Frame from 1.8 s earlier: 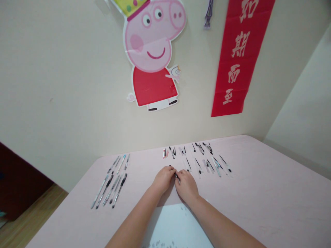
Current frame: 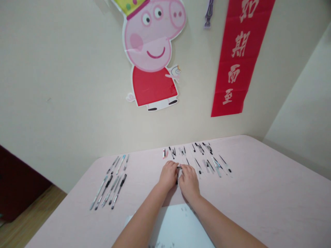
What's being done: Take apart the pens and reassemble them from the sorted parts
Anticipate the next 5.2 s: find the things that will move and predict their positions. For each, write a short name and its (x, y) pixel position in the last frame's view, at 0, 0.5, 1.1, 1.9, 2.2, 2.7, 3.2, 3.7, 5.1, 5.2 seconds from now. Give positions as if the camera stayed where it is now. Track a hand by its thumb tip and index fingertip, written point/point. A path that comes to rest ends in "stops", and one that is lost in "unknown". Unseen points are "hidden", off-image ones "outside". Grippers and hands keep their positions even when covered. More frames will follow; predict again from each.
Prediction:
pen with black grip: (119, 191) (119, 191) (119, 191) (119, 191) (119, 191) (119, 191) (124, 177) (127, 181) (157, 191) (157, 191)
left hand: (176, 171)/(180, 166) (178, 170)/(180, 170) (178, 177)/(175, 166) (175, 185)/(176, 169) (173, 186)/(175, 171) (152, 181)/(154, 177) (124, 181)/(126, 177) (125, 184)/(129, 177) (163, 191)/(165, 192) (164, 191)/(166, 192)
right hand: (184, 176)/(179, 166) (183, 174)/(180, 165) (183, 175)/(180, 166) (181, 176)/(175, 170) (180, 178)/(171, 172) (173, 196)/(169, 202) (173, 196)/(167, 203) (173, 196)/(167, 202) (168, 190)/(165, 187) (168, 189)/(165, 188)

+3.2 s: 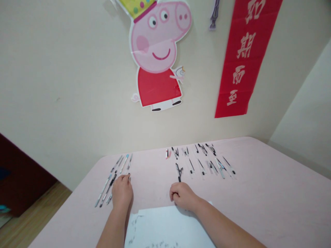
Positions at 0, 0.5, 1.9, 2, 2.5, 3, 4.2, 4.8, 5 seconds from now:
pen with black grip: (128, 176) (131, 180) (161, 190) stops
left hand: (128, 179)/(130, 176) (128, 182)/(132, 176) (167, 190)/(168, 192) (167, 191)/(169, 192) (166, 190)/(167, 193) (165, 189)/(167, 192) (166, 191)/(167, 195) stops
right hand: (176, 196)/(171, 202) (176, 196)/(170, 201) (172, 190)/(168, 186) (172, 189)/(168, 188) (176, 182)/(171, 180) (179, 183)/(172, 177) (170, 189)/(168, 189) stops

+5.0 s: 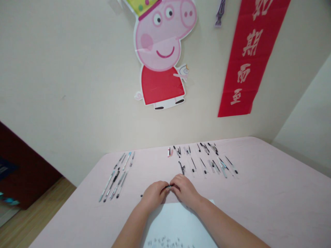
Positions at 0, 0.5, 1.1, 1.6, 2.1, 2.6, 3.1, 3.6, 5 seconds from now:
left hand: (169, 189)/(169, 192) (168, 188)/(169, 187) (164, 182)/(165, 184) (165, 185)/(167, 187) (168, 190)/(168, 190) (168, 189)/(168, 189) (166, 189)/(169, 189) (169, 187)/(170, 188) (166, 185)/(169, 185)
right hand: (172, 187)/(170, 187) (173, 186)/(171, 187) (174, 185)/(172, 186) (174, 184)/(170, 180) (171, 185)/(169, 189) (171, 186)/(169, 186) (172, 186)/(169, 186) (173, 185)/(170, 186) (174, 184)/(170, 182)

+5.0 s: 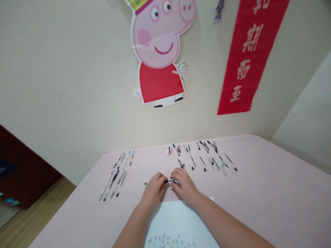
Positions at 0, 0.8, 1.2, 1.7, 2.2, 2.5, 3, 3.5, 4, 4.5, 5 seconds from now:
pen with black grip: (164, 182) (148, 179) (145, 178) (166, 187) (173, 188) (176, 184) (173, 178) (173, 175) stops
black ink refill: hidden (168, 178) (170, 179) (175, 180) (175, 180) (177, 179) (176, 178) (177, 177) stops
left hand: (165, 184)/(169, 183) (148, 181)/(154, 180) (146, 180)/(150, 179) (166, 188)/(173, 188) (168, 188)/(176, 179) (171, 187)/(179, 182) (173, 182)/(180, 182) (172, 178)/(179, 177) (172, 178)/(179, 176) (169, 176)/(178, 173) (155, 176)/(159, 173)
right hand: (173, 182)/(170, 180) (178, 178)/(174, 180) (179, 178)/(176, 179) (179, 177)/(175, 178) (183, 173)/(179, 169) (184, 172)/(179, 167) (185, 172)/(180, 167) (184, 171)/(180, 166) (184, 172)/(180, 166) (184, 172)/(179, 167) (179, 176)/(174, 175)

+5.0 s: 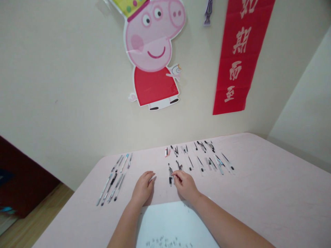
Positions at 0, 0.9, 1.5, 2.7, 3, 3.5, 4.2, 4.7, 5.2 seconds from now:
pen with black grip: (170, 176) (170, 176) (170, 175) (171, 167) stops
grey translucent pen: (119, 187) (126, 180) (135, 174) (160, 180) (160, 180) (163, 183) (159, 185) (158, 184) (156, 183)
left hand: (152, 178)/(156, 175) (124, 182)/(125, 182) (134, 176)/(138, 172) (161, 179)/(164, 183) (160, 180)/(163, 179) (165, 184)/(166, 186) (165, 186)/(166, 188) (162, 184)/(163, 183) (159, 181)/(159, 182)
right hand: (176, 177)/(171, 176) (173, 182)/(168, 181) (174, 180)/(168, 179) (173, 179)/(167, 178) (173, 179)/(167, 177) (170, 182)/(167, 181) (169, 183)/(167, 184) (171, 180)/(169, 182) (169, 185)/(168, 186)

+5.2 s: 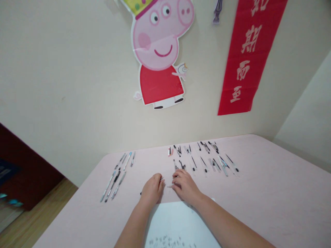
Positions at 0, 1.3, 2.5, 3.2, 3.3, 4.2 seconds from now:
grey translucent pen: (160, 182) (160, 176) (158, 176) stops
left hand: (162, 181)/(163, 181) (159, 172)/(160, 172) (162, 174)/(161, 174) stops

